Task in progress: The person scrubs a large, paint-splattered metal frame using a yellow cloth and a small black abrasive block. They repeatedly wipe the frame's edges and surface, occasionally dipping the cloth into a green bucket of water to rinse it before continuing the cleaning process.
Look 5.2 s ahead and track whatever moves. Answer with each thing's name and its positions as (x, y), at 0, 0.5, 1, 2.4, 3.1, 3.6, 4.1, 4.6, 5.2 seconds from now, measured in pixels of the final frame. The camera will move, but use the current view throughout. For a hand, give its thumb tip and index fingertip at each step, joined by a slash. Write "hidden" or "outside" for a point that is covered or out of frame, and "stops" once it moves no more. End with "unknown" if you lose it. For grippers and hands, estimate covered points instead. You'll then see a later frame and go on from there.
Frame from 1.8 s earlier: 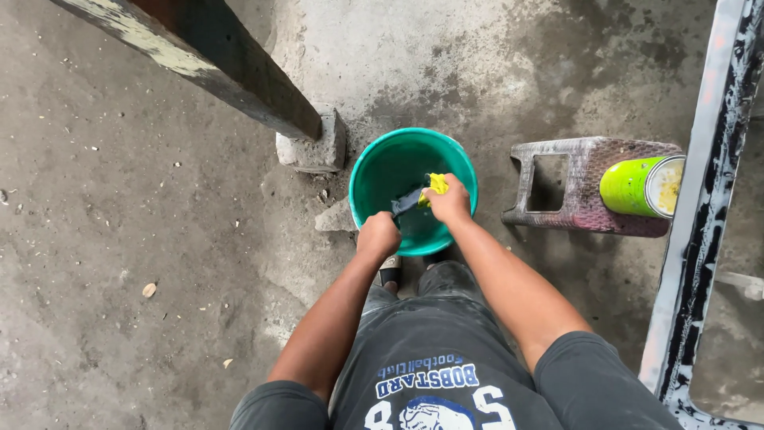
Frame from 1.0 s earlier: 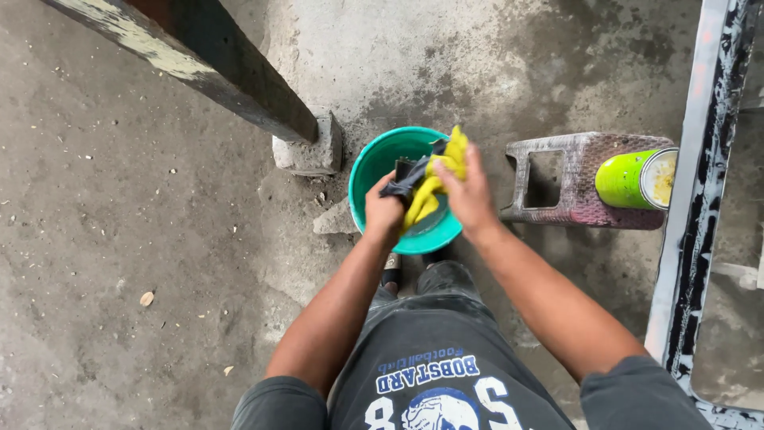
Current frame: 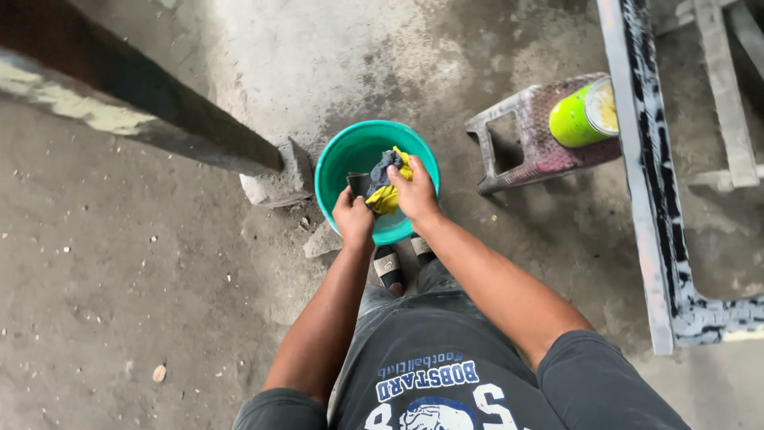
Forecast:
yellow and dark gray cloth: (388, 182) (406, 216) (520, 318) outside outside outside outside outside outside
small black abrasive block: (358, 185) (385, 205) (497, 299) outside outside outside outside outside outside
left hand: (358, 199)/(357, 184) (382, 220)/(391, 208) (492, 312)/(504, 297) outside outside outside outside outside outside
right hand: (391, 167)/(393, 165) (404, 226)/(410, 211) (503, 320)/(527, 316) outside outside outside outside outside outside

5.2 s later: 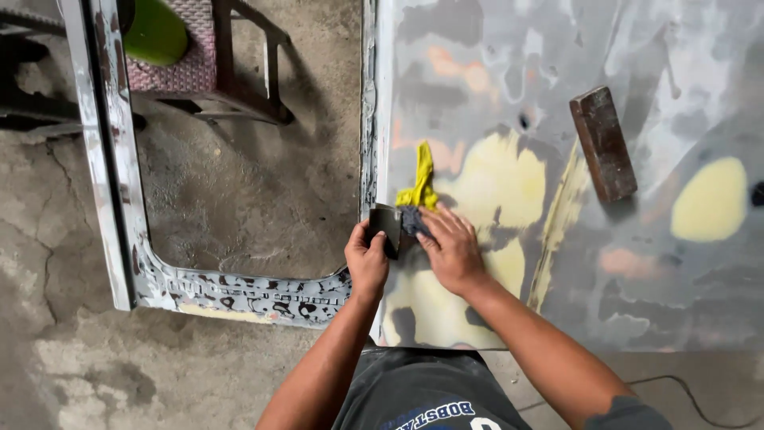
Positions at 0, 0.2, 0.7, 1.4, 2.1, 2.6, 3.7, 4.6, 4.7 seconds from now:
yellow and dark gray cloth: (419, 197) (429, 227) (433, 149) (439, 152) (397, 66) (505, 98) (448, 142) (449, 59) (447, 56)
small black abrasive block: (384, 229) (390, 214) (386, 212) (392, 221) (393, 219) (389, 225) (345, 214) outside outside
left hand: (381, 230)/(380, 219) (384, 217)/(381, 203) (380, 217)/(380, 201) (381, 219)/(378, 203) (385, 221)/(381, 202) (381, 225)/(378, 208) (342, 217)/(334, 204) (398, 29)/outside (400, 26)/outside
right hand: (421, 237)/(419, 211) (441, 215)/(430, 202) (405, 175)/(416, 131) (428, 185)/(418, 147) (373, 98)/(370, 78) (466, 128)/(478, 89) (435, 167)/(432, 129) (416, 94)/(430, 41) (415, 94)/(429, 41)

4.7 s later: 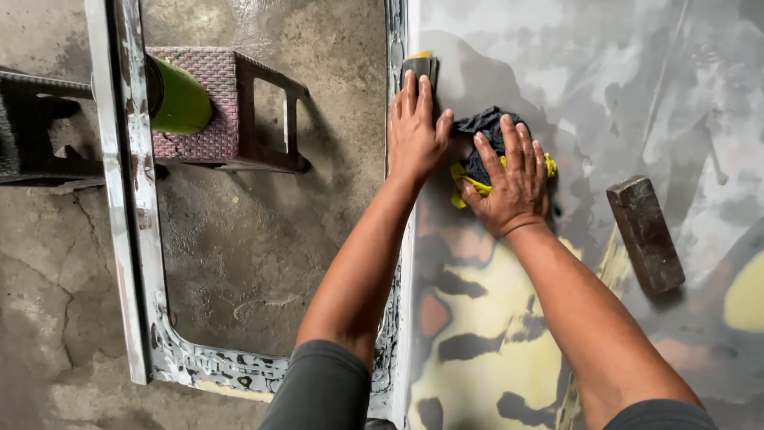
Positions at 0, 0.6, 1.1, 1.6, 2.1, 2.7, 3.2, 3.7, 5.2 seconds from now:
small black abrasive block: (419, 76) (420, 73) (416, 81) (420, 98) (417, 151) (416, 149) (424, 164) (423, 113) (421, 149)
left hand: (448, 118)/(423, 83) (456, 111)/(418, 81) (460, 120)/(417, 86) (465, 142)/(419, 102) (461, 185)/(417, 148) (461, 185)/(417, 147) (462, 213)/(423, 172) (458, 154)/(421, 118) (464, 188)/(422, 145)

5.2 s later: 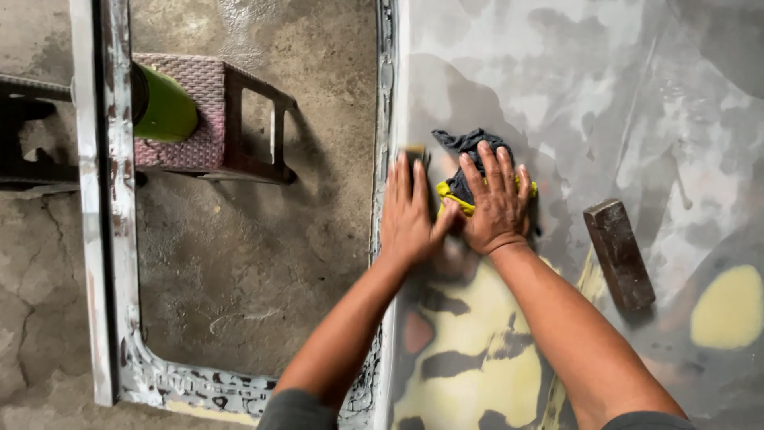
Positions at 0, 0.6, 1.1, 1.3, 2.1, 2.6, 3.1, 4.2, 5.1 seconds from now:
small black abrasive block: (413, 165) (408, 165) (410, 188) (410, 107) (410, 112) (408, 101) (408, 190) (404, 222) (404, 210)
left hand: (455, 204)/(414, 161) (453, 201)/(410, 160) (452, 227)/(408, 184) (457, 147)/(409, 108) (459, 153)/(411, 113) (458, 136)/(410, 99) (451, 222)/(409, 182) (447, 257)/(406, 213) (444, 248)/(404, 204)

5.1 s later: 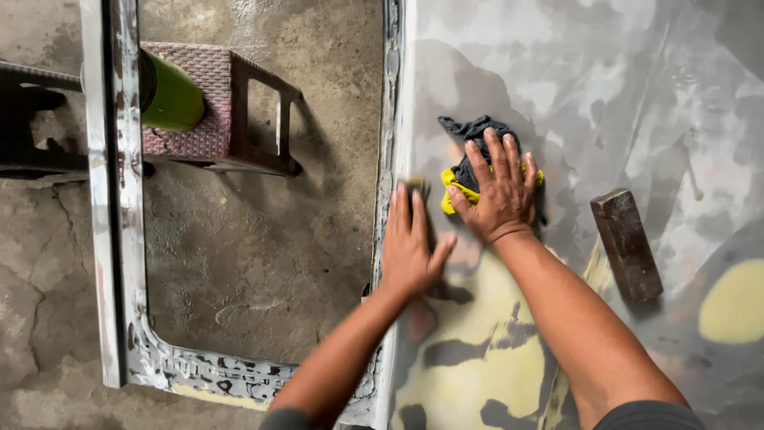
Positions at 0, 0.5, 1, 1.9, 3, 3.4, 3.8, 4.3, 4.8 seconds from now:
yellow and dark gray cloth: (486, 161) (485, 159) (484, 159) (489, 158) (485, 160) (487, 153) (489, 154) (462, 165) (507, 165)
small black abrasive block: (413, 196) (406, 228) (415, 106) (418, 198) (434, 96) (428, 121) (426, 191) (422, 186) (421, 209)
left hand: (453, 235)/(413, 189) (450, 260)/(410, 214) (461, 140)/(416, 103) (458, 242)/(421, 191) (477, 150)/(438, 98) (472, 175)/(435, 125) (466, 247)/(431, 193) (458, 232)/(428, 186) (449, 248)/(435, 202)
right hand: (451, 187)/(471, 139) (452, 186)/(471, 139) (453, 189)/(469, 141) (455, 186)/(473, 139) (458, 187)/(475, 146) (463, 182)/(476, 138) (465, 179)/(479, 136) (455, 176)/(459, 148) (437, 166)/(438, 143)

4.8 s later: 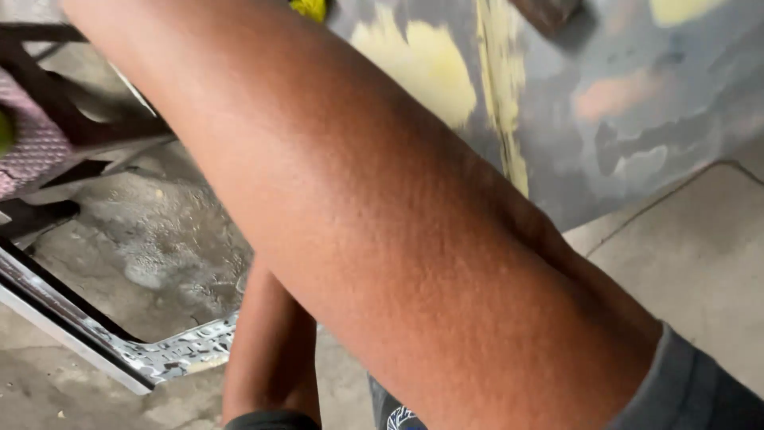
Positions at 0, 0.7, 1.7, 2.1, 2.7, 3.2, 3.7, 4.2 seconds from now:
yellow and dark gray cloth: (309, 8) (319, 43) (310, 2) (312, 3) outside (315, 5) (317, 4) (333, 23)
small black abrasive block: (237, 122) (258, 161) (150, 23) (225, 105) (247, 143) (230, 150) (180, 25) (197, 27)
left hand: (297, 147)/(245, 103) (322, 193)/(260, 157) (249, 64)/(170, 32) (296, 141)/(231, 104) (312, 171)/(250, 137) (301, 174)/(234, 141) (276, 74)/(202, 37) (281, 79)/(219, 37)
right hand: (224, 59)/(208, 29) (284, 97)/(260, 30) (263, 59)/outside (265, 54)/outside (272, 48)/outside (272, 49)/outside (275, 52)/outside (297, 72)/(275, 14)

